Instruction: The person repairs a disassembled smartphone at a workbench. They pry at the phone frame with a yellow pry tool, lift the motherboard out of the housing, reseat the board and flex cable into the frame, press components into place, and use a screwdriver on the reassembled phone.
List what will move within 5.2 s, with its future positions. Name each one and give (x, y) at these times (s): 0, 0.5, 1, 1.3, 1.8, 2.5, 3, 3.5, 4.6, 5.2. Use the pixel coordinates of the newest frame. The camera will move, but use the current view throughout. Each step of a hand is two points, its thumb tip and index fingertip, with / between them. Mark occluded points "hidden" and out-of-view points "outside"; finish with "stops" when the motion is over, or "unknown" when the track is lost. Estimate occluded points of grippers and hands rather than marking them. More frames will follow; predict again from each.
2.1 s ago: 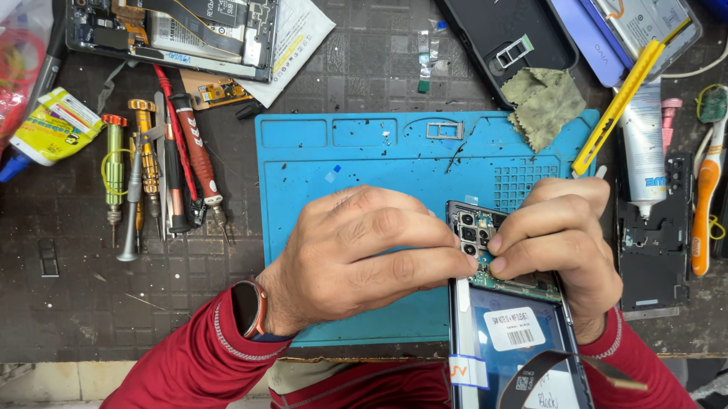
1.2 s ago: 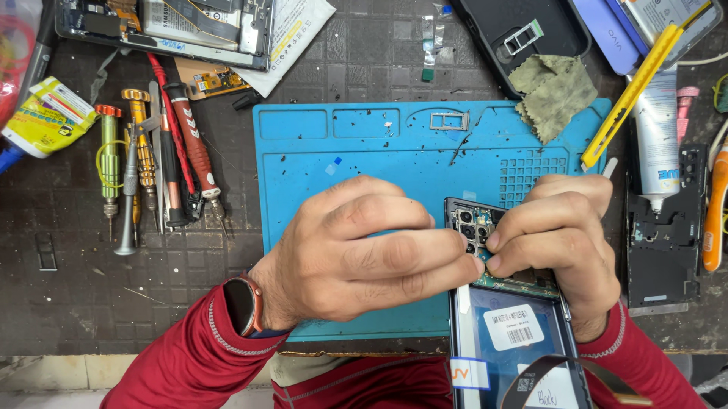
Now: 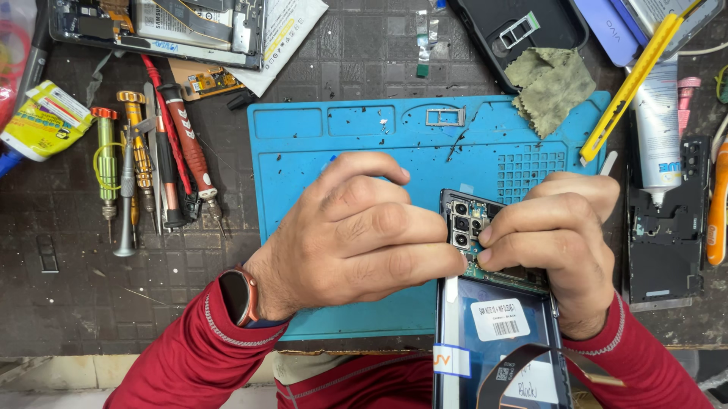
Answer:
opened smartphone with exposed motherboard: (497, 304) (453, 296) (452, 282) (441, 241) (445, 242) (440, 240) (440, 239) (438, 238) (439, 242) (429, 228)
blue protective film with white labels: (504, 337) (453, 318) (449, 303) (441, 260) (442, 260) (437, 258) (438, 259) (439, 262) (445, 264) (428, 261)
small white sticker with blue border: (452, 361) (399, 322) (398, 309) (396, 284) hidden hidden hidden hidden hidden hidden
left hand: (433, 259)/(458, 261) (456, 248)/(468, 227) (449, 225)/(464, 209) (433, 215)/(423, 200) (445, 221)/(434, 198) (448, 223)/(443, 182) (445, 220)/(440, 176) (448, 216)/(443, 178) (459, 220)/(449, 185) (453, 206)/(451, 174)
right hand: (471, 261)/(493, 252) (463, 247)/(459, 264) (455, 221)/(523, 186) (513, 192)/(500, 162) (495, 212)/(482, 184) (496, 202)/(475, 180) (486, 204)/(474, 183) (482, 200)/(479, 193) (485, 203)/(480, 189) (489, 200)/(472, 193)

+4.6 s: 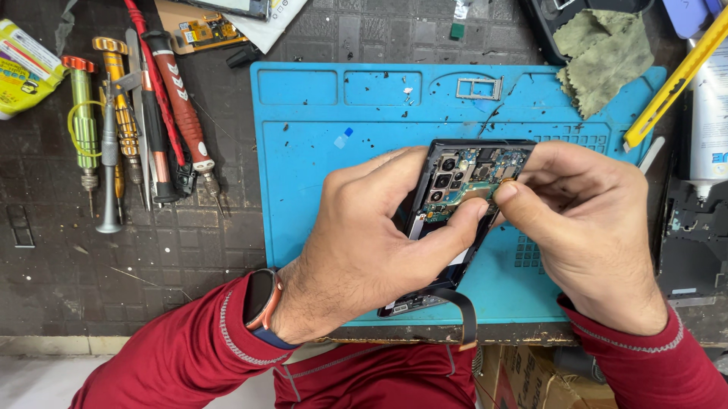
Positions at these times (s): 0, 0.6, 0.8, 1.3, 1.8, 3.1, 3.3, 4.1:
opened smartphone with exposed motherboard: (453, 228) (445, 214) (446, 214) (447, 216) (437, 218) (443, 217) (447, 220) (428, 221)
blue protective film with white labels: (457, 252) (441, 249) (442, 251) (443, 257) (432, 259) (426, 230) (428, 232) (428, 249)
left hand: (481, 208)/(471, 169) (474, 191)/(473, 156) (474, 194)/(473, 159) (476, 202)/(477, 161) (474, 204)/(472, 175) (470, 195)/(465, 156) (472, 200)/(467, 161) (463, 182)/(457, 156)
right hand: (503, 188)/(497, 172) (508, 185)/(489, 176) (500, 182)/(493, 188) (496, 183)/(492, 189) (491, 186)/(485, 196) (489, 191)/(483, 187) (491, 192)/(487, 187) (517, 204)/(491, 176)

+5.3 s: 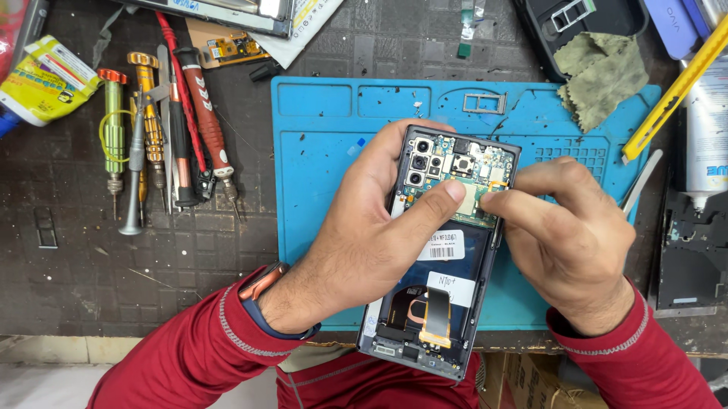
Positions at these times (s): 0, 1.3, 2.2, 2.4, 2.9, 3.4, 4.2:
opened smartphone with exposed motherboard: (440, 244) (449, 166) (428, 170) (414, 168) (416, 181) (415, 182) (419, 188)
yellow utility knife: (678, 87) (678, 87) (678, 87) (678, 87) (681, 78) (677, 71) (542, 375)
blue protective film with white labels: (442, 265) (457, 192) (432, 191) (418, 189) (426, 195) (424, 197) hidden
small white sticker with blue border: hidden (412, 218) (396, 227) (377, 221) (404, 235) (407, 244) (429, 257)
left hand: (458, 185)/(454, 147) (424, 145)/(442, 105) (369, 121)/(466, 109) (346, 117)/(451, 102) (371, 141)/(442, 118) (356, 142)/(427, 95) (413, 174)/(422, 113)
right hand: (504, 197)/(496, 191) (494, 216)/(514, 160) (478, 216)/(472, 209) (568, 173)/(573, 171) (626, 161)/(656, 149) (647, 131)/(671, 127) (521, 372)/(528, 312)

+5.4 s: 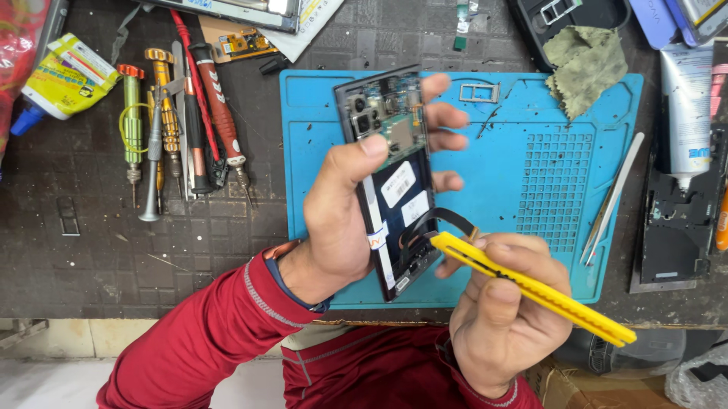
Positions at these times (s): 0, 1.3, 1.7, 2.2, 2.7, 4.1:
opened smartphone with exposed motherboard: (394, 180) (436, 197) (429, 186) (416, 175) (414, 173) (397, 169)
yellow utility knife: (532, 289) (510, 252) (515, 249) (443, 254) (440, 233) (549, 251)
blue protective film with white labels: (404, 197) (434, 216) (432, 207) (420, 194) (416, 191) (412, 189)
small white sticker with blue border: (378, 237) (394, 243) (394, 236) (393, 235) hidden hidden
left hand: (379, 137)/(435, 87) (382, 112)/(500, 120) (368, 103)/(490, 104) (359, 115)/(460, 90) (366, 132)/(456, 98) (307, 97)/(432, 70)
right hand: (505, 291)/(504, 255) (490, 255)/(464, 235) (505, 254)/(473, 245) (426, 240)/(417, 203) (415, 240)/(414, 219) (523, 249)/(536, 254)

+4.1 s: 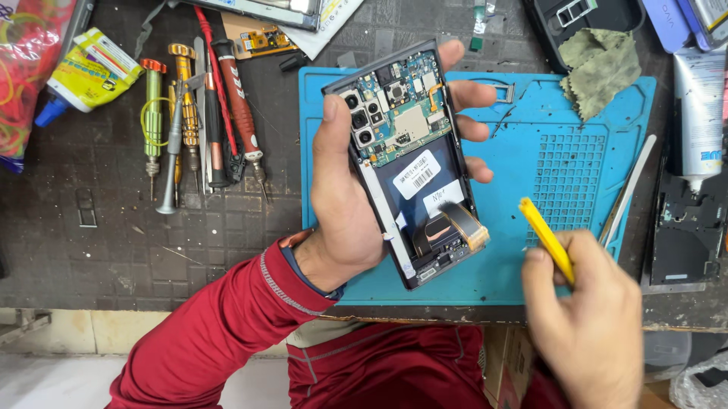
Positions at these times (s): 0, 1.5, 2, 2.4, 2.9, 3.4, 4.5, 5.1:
opened smartphone with exposed motherboard: (409, 167) (417, 172) (419, 173) (418, 176) (421, 178) (419, 179) (432, 189) (434, 194)
yellow utility knife: (557, 252) (555, 331) (547, 332) (527, 333) (542, 333) (524, 338) (535, 358) (591, 336)
blue protective film with white labels: (424, 187) (429, 195) (431, 196) (430, 199) (432, 202) (430, 201) (442, 213) (443, 216)
left hand: (324, 94)/(446, 71) (338, 66)/(474, 63) (335, 69)/(474, 65) (341, 75)/(474, 72) (343, 84)/(474, 80) (340, 93)/(463, 93) (365, 100)/(487, 96) (366, 111)/(480, 113)
right hand: (531, 250)/(543, 256) (520, 294)/(542, 294) (496, 288)/(523, 290) (490, 292)/(513, 293) (498, 295)/(519, 296) (483, 295)/(508, 298) (485, 297)/(493, 272) (483, 272)/(512, 256)

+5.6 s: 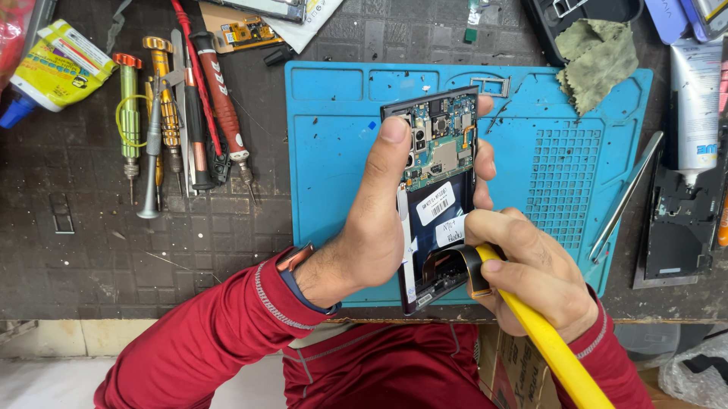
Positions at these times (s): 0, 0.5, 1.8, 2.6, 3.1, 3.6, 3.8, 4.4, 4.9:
opened smartphone with exposed motherboard: (436, 195) (428, 188) (421, 179) (429, 182) (433, 181) (433, 181) (437, 182) (436, 181) (426, 181)
yellow utility knife: (546, 339) (590, 281) (566, 211) (560, 230) (571, 230) (550, 203) (549, 186) (588, 182) (685, 214)
blue protective film with white labels: (441, 218) (436, 212) (434, 220) (444, 220) (442, 227) (444, 219) (446, 220) (474, 222) (640, 166)
left hand: (385, 119)/(479, 118) (374, 156)/(462, 106) (368, 181)/(454, 97) (384, 188)/(464, 102) (384, 179)/(472, 104) (387, 183)/(471, 102) (390, 191)/(472, 104) (389, 181)/(472, 99) (367, 119)/(480, 90)
right hand: (459, 278)/(495, 262) (465, 235)/(509, 243) (448, 224)/(500, 242) (437, 219)/(496, 239) (448, 227)/(505, 245) (456, 238)/(503, 236) (462, 240)/(501, 229) (492, 213)/(527, 221) (637, 180)/(667, 204)

